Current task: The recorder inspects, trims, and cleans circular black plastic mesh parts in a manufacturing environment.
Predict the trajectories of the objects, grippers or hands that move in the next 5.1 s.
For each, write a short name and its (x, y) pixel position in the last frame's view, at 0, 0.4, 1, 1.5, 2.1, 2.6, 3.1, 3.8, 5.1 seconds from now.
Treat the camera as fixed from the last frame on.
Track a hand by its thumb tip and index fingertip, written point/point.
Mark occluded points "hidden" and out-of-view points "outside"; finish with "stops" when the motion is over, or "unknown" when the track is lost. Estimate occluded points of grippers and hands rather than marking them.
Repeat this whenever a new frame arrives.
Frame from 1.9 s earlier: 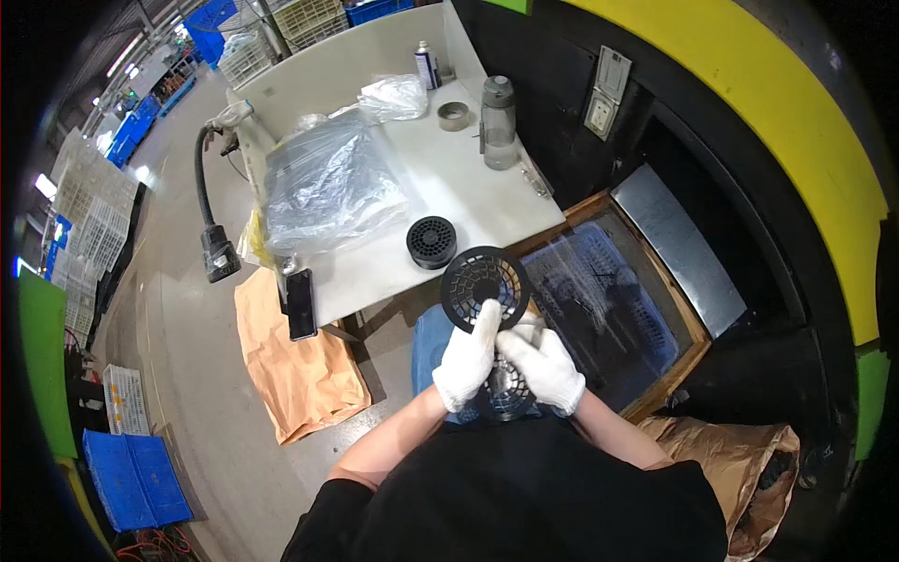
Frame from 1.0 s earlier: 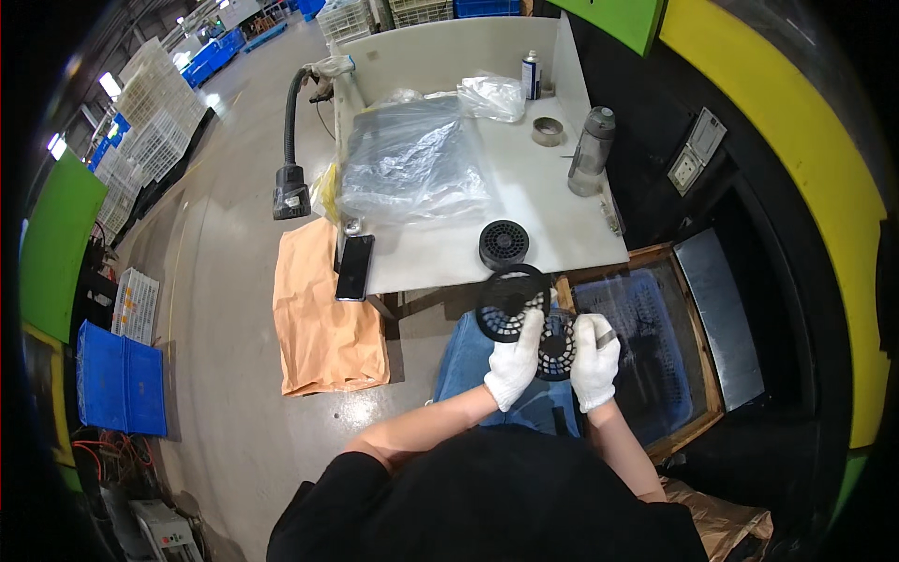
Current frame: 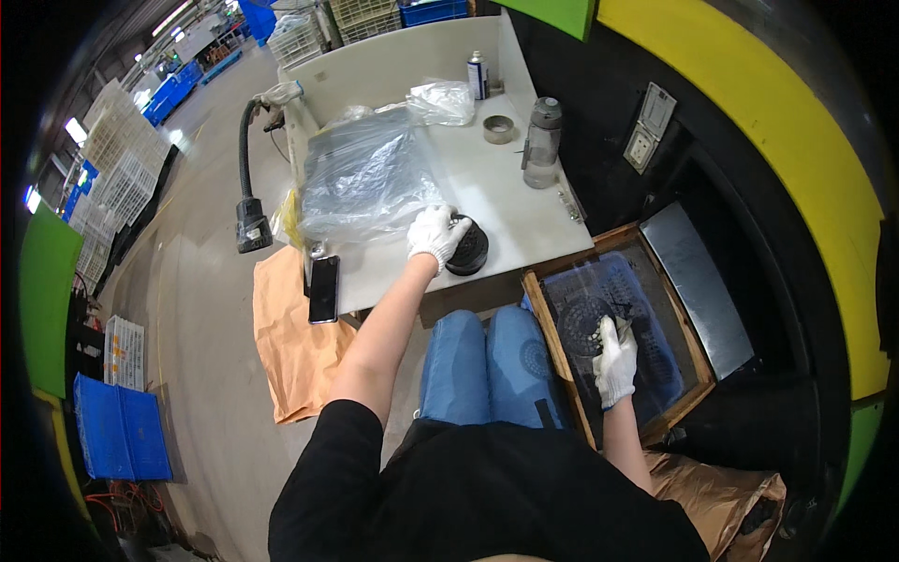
black round mesh disc: (587, 326) (578, 336) (522, 368) (504, 383) (509, 357) (498, 330) (461, 246) hidden hidden
left hand: (470, 226)/(452, 213) (481, 271)/(484, 230) (544, 328)/(555, 322) (508, 317)/(527, 319) (503, 319)/(506, 300) (503, 293)/(510, 291) (476, 248)/(463, 213) (489, 251)/(481, 225) (487, 249)/(481, 226)
right hand: (610, 317)/(606, 319) (602, 325)/(594, 328) (531, 338)/(540, 340) (511, 338)/(500, 345) (524, 330)/(522, 336) (536, 312)/(523, 332) (619, 380)/(611, 389) (588, 347)/(595, 339) (602, 328)/(612, 333)

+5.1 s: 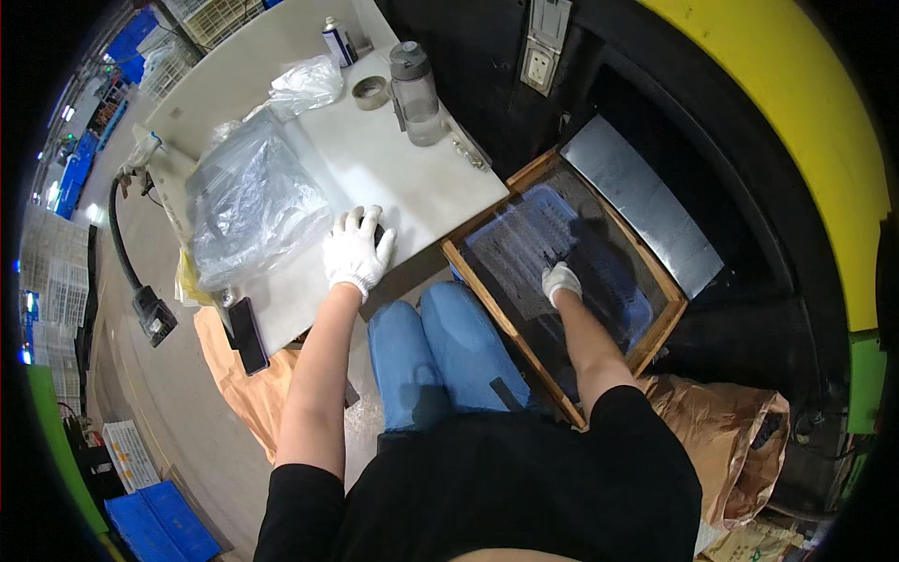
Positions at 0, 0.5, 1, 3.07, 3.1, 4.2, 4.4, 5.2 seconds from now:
small black plastic sprue: (552, 259) (585, 262) hidden hidden hidden hidden hidden hidden
left hand: (388, 234)/(375, 210) (381, 230)/(371, 209) (337, 226)/(335, 219) (310, 248)/(322, 235) (310, 249)/(322, 235) (312, 248)/(324, 234) stops
right hand: (548, 269)/(561, 270) (572, 263)/(567, 267) (794, 413)/(789, 388) (552, 340)/(556, 349) (551, 341)/(556, 349) (550, 340)/(553, 350) (550, 340)/(553, 348) (557, 339)/(560, 348)

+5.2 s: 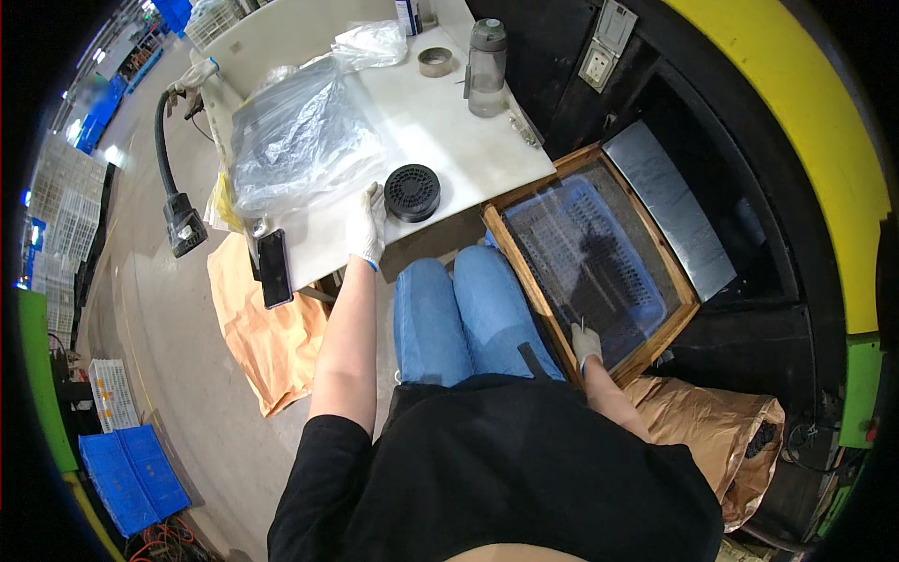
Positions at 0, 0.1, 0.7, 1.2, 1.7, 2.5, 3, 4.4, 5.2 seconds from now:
black round mesh disc: hidden hidden hidden hidden hidden hidden (681, 170) (550, 275) (494, 287)
slim metal trimming knife: (582, 325) (582, 324) (582, 325) hidden hidden hidden hidden (604, 263) (537, 275)
left hand: (362, 190)/(375, 184) (363, 190)/(376, 183) (364, 190)/(375, 184) (361, 191)/(372, 184) (358, 191)/(370, 183) (355, 191)/(367, 184) (353, 195)/(361, 189) (445, 275)/(456, 273) (485, 292)/(482, 244)
right hand: (574, 323)/(575, 334) (575, 324)/(577, 334) (573, 324)/(576, 334) (630, 310)/(626, 311) (653, 316)/(642, 324) (671, 323)/(656, 325) (655, 322)/(644, 329) (583, 266)/(580, 275) (518, 276)/(515, 271)

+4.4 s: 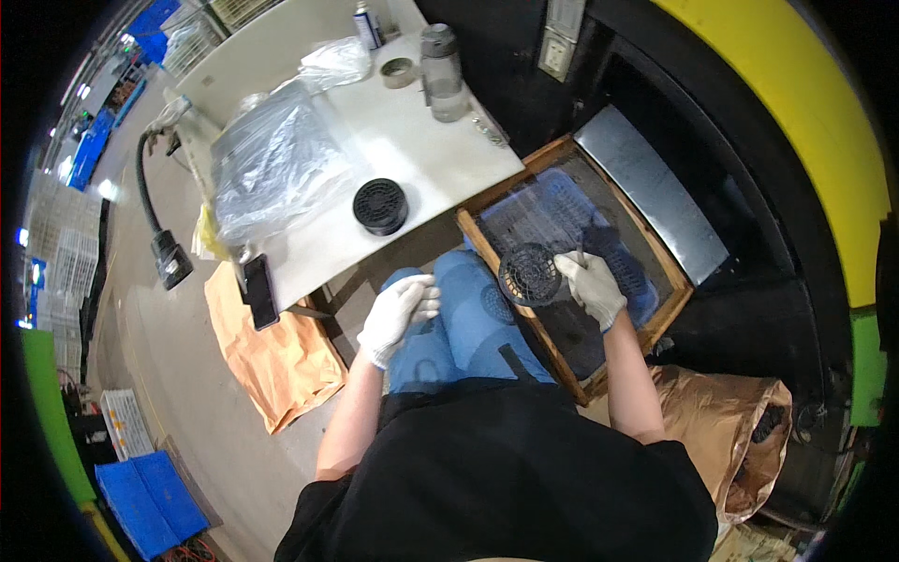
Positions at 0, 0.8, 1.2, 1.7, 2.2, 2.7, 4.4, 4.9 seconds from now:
black round mesh disc: (530, 274) (462, 294) (460, 298) (455, 285) (434, 276) (459, 307) (470, 295) (377, 202)
slim metal trimming knife: (582, 257) (504, 277) (506, 279) (508, 285) (523, 275) (490, 267) (506, 256) hidden
left hand: (418, 284)/(431, 281) (453, 299)/(448, 251) (456, 280)/(458, 275) (450, 279)/(448, 260) (412, 257)/(416, 247) (440, 275)/(449, 273) (462, 262)/(468, 252) (372, 186)/(354, 181)
right hand: (559, 262)/(558, 271) (484, 280)/(482, 275) (478, 283)/(477, 261) (491, 279)/(487, 250) (500, 276)/(498, 258) (496, 239)/(486, 223) (485, 264)/(473, 270) (567, 295)/(587, 264)

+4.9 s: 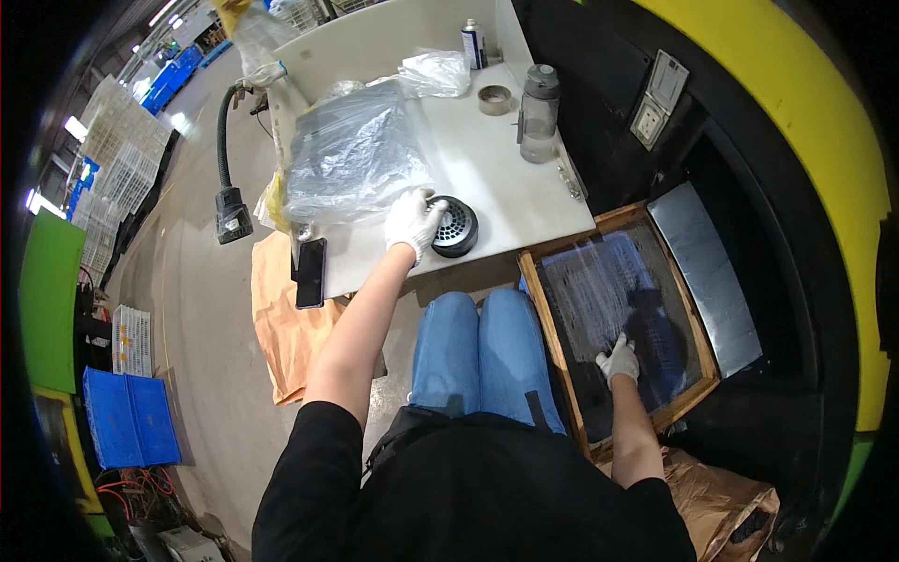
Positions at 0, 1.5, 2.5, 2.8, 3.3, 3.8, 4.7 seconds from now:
black round mesh disc: hidden (519, 299) (503, 343) (501, 336) (488, 283) (454, 224) hidden
stack of black mesh discs: (454, 232) (454, 232) (454, 232) (454, 232) (454, 232) (454, 232) (487, 318)
slim metal trimming knife: hidden hidden hidden (553, 328) (515, 238) (522, 234) (537, 224)
left hand: (448, 206)/(431, 195) (486, 303)/(502, 298) (487, 304)/(509, 294) (482, 308)/(496, 287) (479, 248)/(486, 239) (449, 215)/(433, 205) (475, 306)/(495, 279)
right hand: (602, 357)/(628, 332) (580, 293)/(582, 281) (524, 319)/(520, 326) (528, 312)/(517, 316) (504, 241)/(492, 248) (527, 218)/(549, 199) (494, 327)/(536, 266)

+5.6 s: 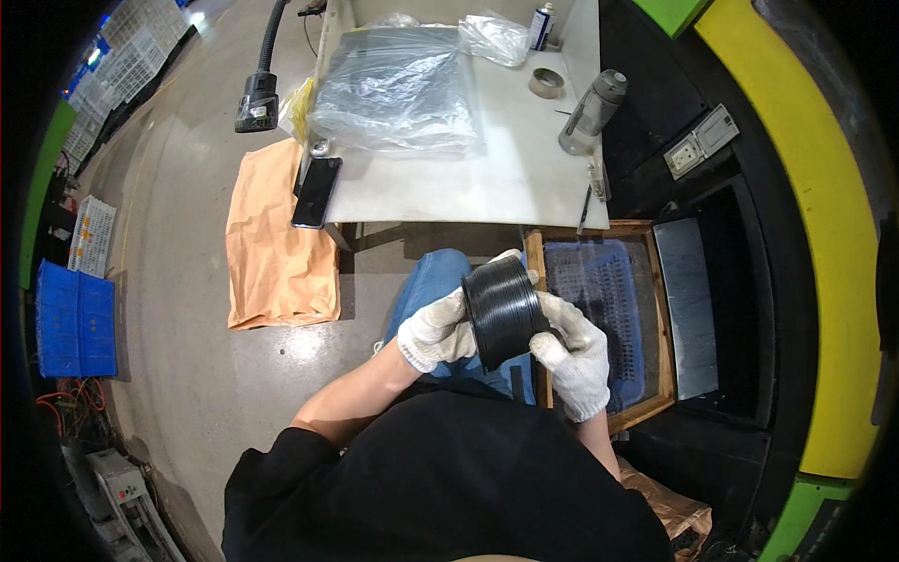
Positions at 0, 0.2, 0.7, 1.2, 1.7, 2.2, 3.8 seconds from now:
left hand: (460, 295)/(515, 256) (458, 299)/(513, 257) (456, 305)/(515, 256) (451, 306)/(513, 256) (446, 306)/(510, 257) (459, 302)/(517, 259) (459, 297)/(514, 256)
right hand: (528, 342)/(533, 302) (528, 343)/(533, 304) (533, 346)/(534, 308) (526, 351)/(534, 327) (512, 360)/(535, 329) (504, 366)/(529, 322) (490, 373)/(518, 318)

